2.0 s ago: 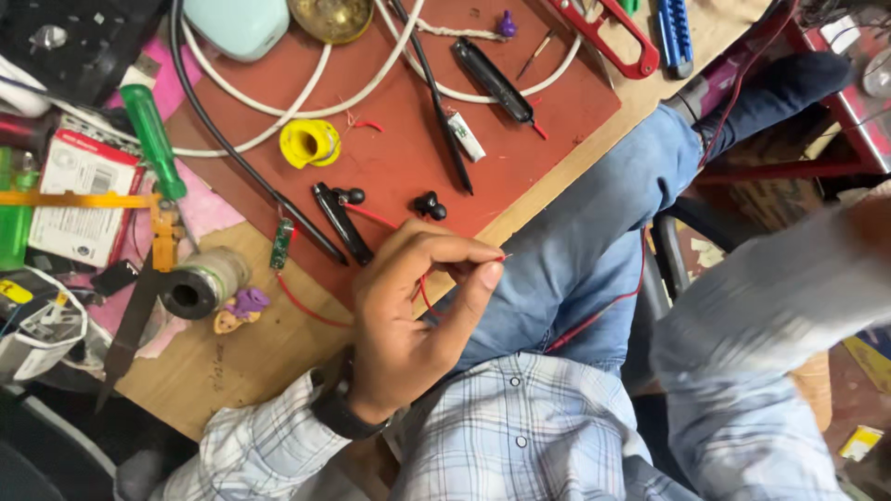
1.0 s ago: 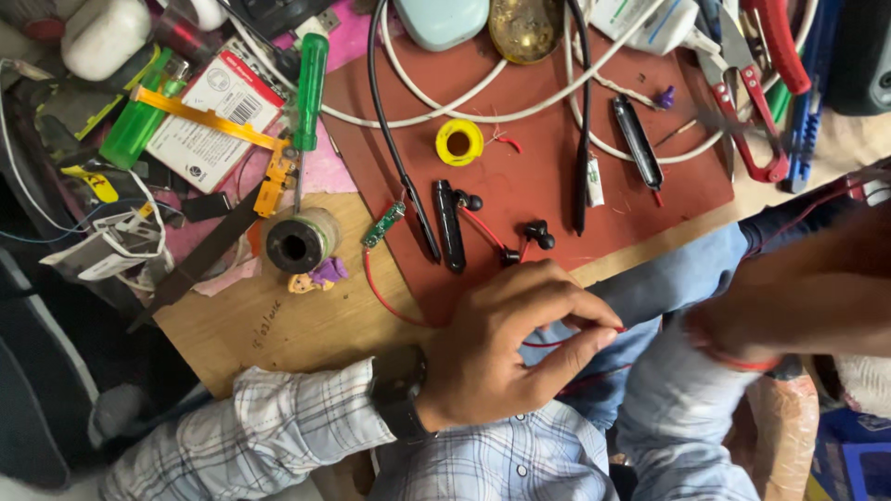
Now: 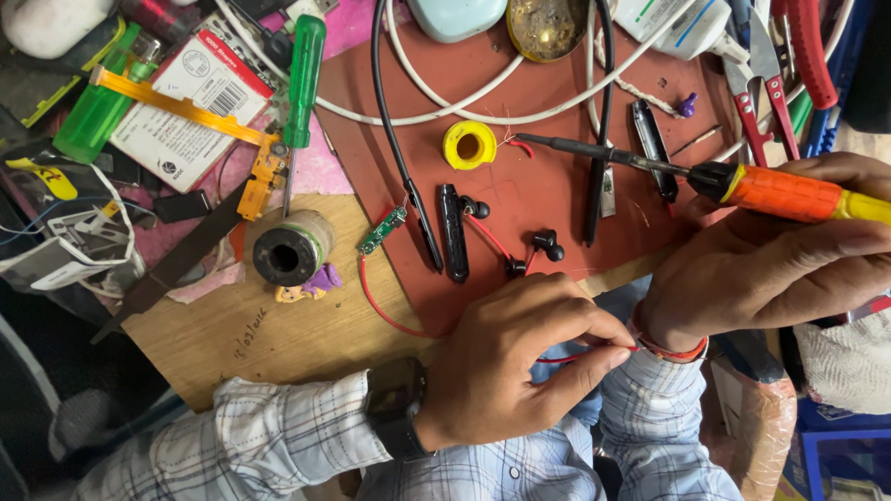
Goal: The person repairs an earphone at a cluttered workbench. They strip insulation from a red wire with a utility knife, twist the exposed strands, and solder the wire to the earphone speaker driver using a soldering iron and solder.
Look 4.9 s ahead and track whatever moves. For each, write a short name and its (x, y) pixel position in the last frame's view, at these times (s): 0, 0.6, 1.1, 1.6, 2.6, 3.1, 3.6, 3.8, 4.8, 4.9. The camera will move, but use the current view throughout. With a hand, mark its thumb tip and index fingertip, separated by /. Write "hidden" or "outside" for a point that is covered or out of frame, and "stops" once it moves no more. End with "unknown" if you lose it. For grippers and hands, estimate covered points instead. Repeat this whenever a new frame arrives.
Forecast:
orange and yellow soldering iron: (729, 184) (727, 183) (755, 192) (851, 246) (792, 269) stops
red earphone wire: (551, 360) (549, 361) (545, 363) (516, 318) (527, 321) stops
left hand: (620, 356)/(611, 348) (619, 355)/(610, 347) (616, 356)/(615, 344) (589, 300)/(586, 283) (607, 308)/(608, 293) stops
right hand: (890, 238)/(824, 191) (889, 237)/(822, 190) outside/(853, 200) outside/(875, 250) (879, 259)/(809, 259) (881, 259)/(808, 260) (879, 258)/(807, 259) stops

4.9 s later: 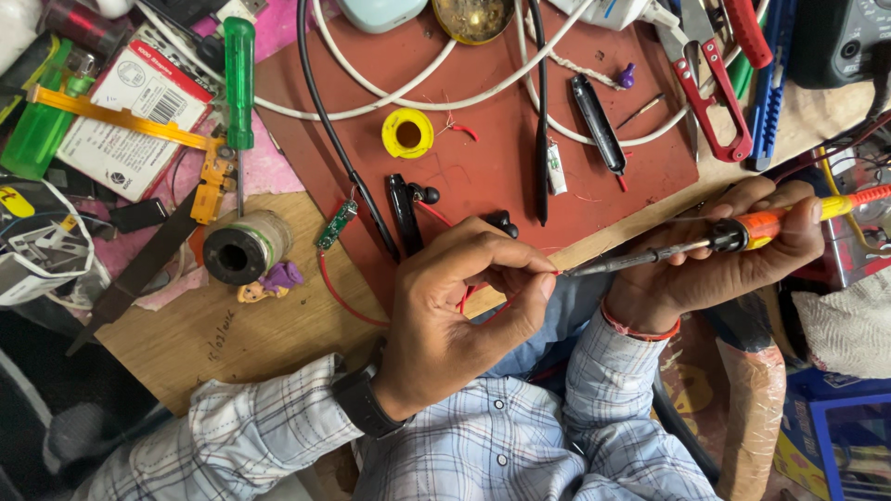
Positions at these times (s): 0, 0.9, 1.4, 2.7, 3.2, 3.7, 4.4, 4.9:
orange and yellow soldering iron: (738, 234) (739, 235) (739, 235) (740, 235) (739, 234) (740, 235) (755, 235) (766, 227)
right hand: (818, 213)/(752, 224) (820, 215)/(757, 219) (817, 214)/(755, 218) (823, 216)/(759, 216) (822, 216)/(757, 218) (822, 213)/(755, 218) (830, 212)/(769, 216) (834, 211)/(777, 212)

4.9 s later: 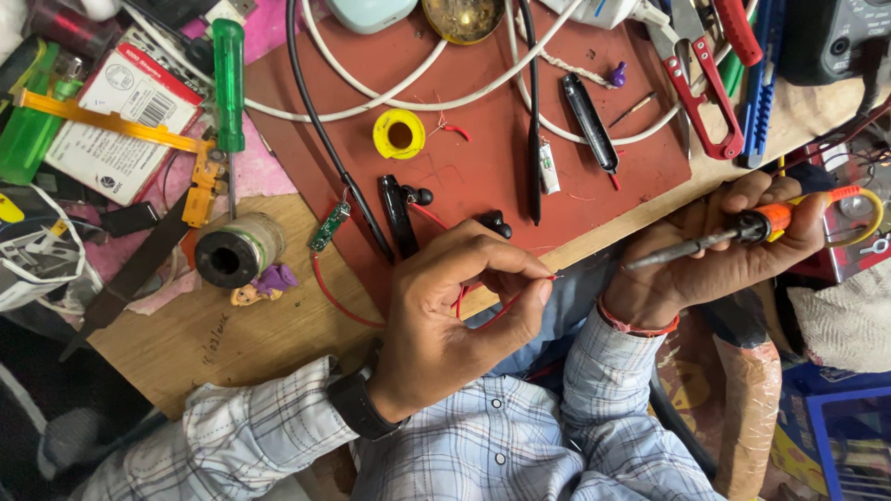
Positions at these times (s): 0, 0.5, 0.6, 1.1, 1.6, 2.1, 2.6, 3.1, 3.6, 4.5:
red earphone wire: (461, 299) (476, 296) (481, 297) (512, 295) (519, 298) (519, 297) (514, 299) (508, 297) (499, 298) (491, 296)
left hand: (541, 289)/(542, 273) (551, 290)/(551, 274) (554, 289)/(556, 275) (560, 294)/(571, 274) (563, 294)/(574, 275) (567, 293)/(578, 274) (568, 293)/(574, 274) (566, 291)/(575, 273) stops

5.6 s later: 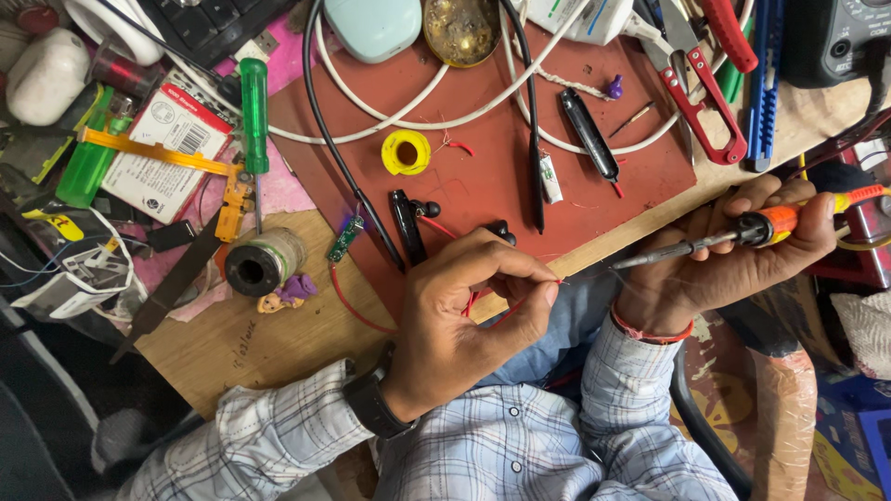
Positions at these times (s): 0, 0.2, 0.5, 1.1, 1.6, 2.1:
orange and yellow soldering iron: (760, 227) (761, 228) (762, 228) (775, 224) (769, 225) (746, 238)
red earphone wire: (469, 302) (469, 303) (469, 303) (483, 320) (513, 286) (502, 295)
left hand: (548, 293)/(548, 281) (548, 293)/(548, 282) (549, 293)/(547, 281) (548, 285)/(563, 275) (562, 296)/(573, 282) (554, 303)/(559, 272)

